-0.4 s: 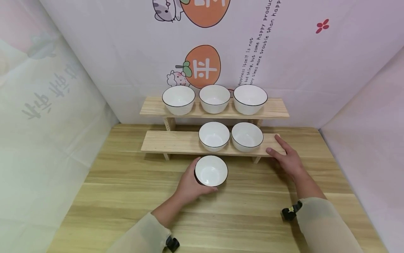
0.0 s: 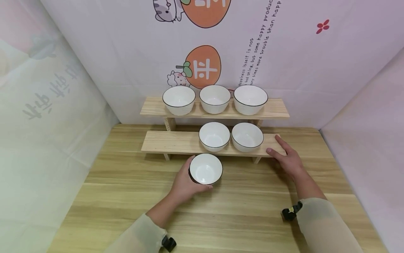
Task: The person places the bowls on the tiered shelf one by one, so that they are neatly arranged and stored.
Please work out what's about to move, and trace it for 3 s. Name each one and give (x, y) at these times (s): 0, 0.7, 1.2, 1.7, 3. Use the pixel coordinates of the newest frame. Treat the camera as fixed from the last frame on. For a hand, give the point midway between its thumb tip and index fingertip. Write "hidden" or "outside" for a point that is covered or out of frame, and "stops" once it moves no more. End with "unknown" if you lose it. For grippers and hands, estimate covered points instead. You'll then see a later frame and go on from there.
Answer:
white bowl with black rim: (206, 169) (196, 165) (191, 160) (186, 150) (181, 137)
left hand: (208, 171) (200, 167) (194, 161) (190, 151) (184, 137)

